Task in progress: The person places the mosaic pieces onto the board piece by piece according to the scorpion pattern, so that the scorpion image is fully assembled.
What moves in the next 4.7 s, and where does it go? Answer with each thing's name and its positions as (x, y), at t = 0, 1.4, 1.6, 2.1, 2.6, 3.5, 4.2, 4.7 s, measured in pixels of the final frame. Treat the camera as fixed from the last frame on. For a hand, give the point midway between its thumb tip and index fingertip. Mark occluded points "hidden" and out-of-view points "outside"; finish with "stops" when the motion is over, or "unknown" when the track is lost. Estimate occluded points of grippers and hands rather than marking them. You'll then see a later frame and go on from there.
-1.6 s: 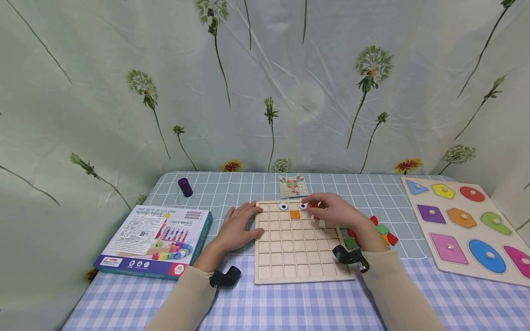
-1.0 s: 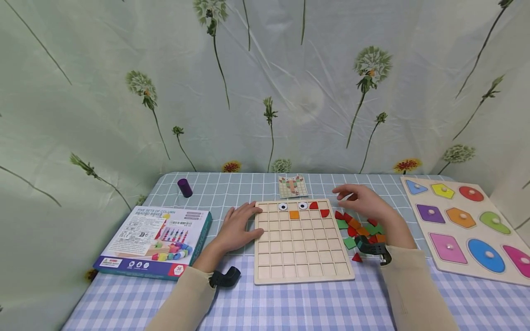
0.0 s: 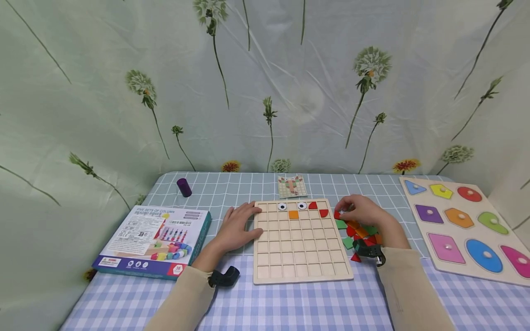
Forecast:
red quarter-circle mosaic piece: (337, 215) (336, 214) (333, 209) (320, 209) (306, 210) (303, 214) stops
right hand: (336, 216) (334, 212) (331, 207) (319, 207) (305, 208) (303, 213) stops

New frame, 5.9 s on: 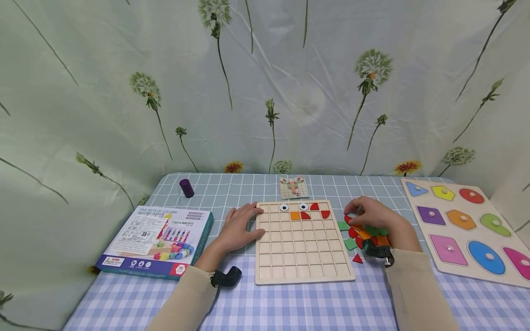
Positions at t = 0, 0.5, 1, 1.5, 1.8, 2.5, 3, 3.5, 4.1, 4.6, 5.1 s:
red quarter-circle mosaic piece: (348, 220) (347, 219) (344, 216) (339, 210) (334, 206) (320, 200) (308, 205) (295, 212) (290, 214) (286, 216) (285, 217)
right hand: (344, 221) (344, 223) (344, 219) (338, 210) (335, 205) (316, 200) (306, 205) (294, 212) (288, 214) (285, 216) (283, 218)

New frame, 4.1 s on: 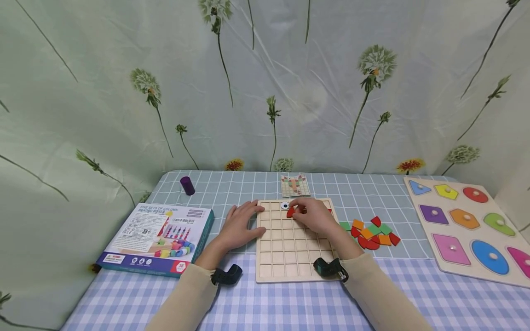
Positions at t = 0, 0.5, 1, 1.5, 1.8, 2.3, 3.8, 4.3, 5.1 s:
green square mosaic piece: (345, 225) (345, 225) (345, 225) (345, 225) (345, 225) (345, 225) (344, 223) (342, 219) (337, 216)
right hand: (289, 212) (286, 214) (284, 217) (285, 219) (289, 215) (313, 207) (342, 226) (341, 222) (334, 218)

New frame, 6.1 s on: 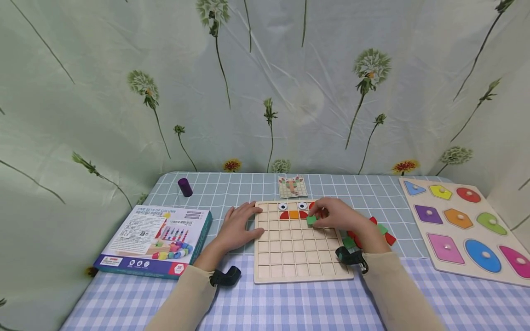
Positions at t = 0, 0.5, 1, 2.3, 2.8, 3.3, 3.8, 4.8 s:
right hand: (310, 222) (304, 225) (304, 225) (307, 220) (330, 219) (341, 236) (346, 245) (342, 237)

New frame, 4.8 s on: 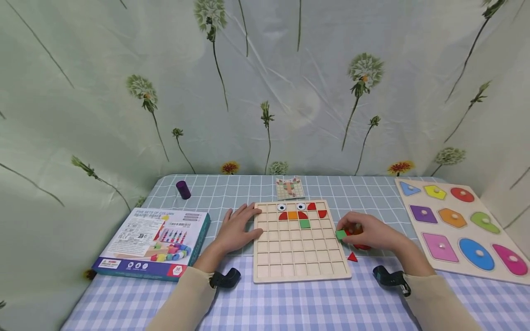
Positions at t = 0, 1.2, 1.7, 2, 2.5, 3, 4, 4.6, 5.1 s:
green square mosaic piece: (341, 234) (303, 221) (290, 222) (287, 223) stops
right hand: (338, 237) (301, 224) (287, 226) (284, 227) (281, 227) (283, 227) (322, 217) (345, 222) (348, 227)

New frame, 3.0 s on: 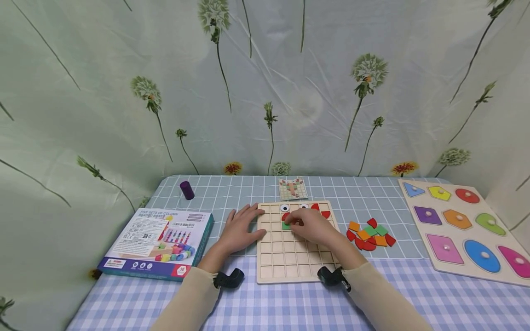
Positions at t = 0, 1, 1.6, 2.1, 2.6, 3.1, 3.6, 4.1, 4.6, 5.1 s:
orange square mosaic piece: (354, 226) (354, 226) (354, 226) (353, 224) (353, 223) (349, 222) (338, 214) (323, 215) (309, 222) (304, 224)
right hand: (286, 228) (325, 218) (348, 223) (351, 228) (352, 228) (348, 222) (336, 214) (320, 215) (308, 222) (302, 225)

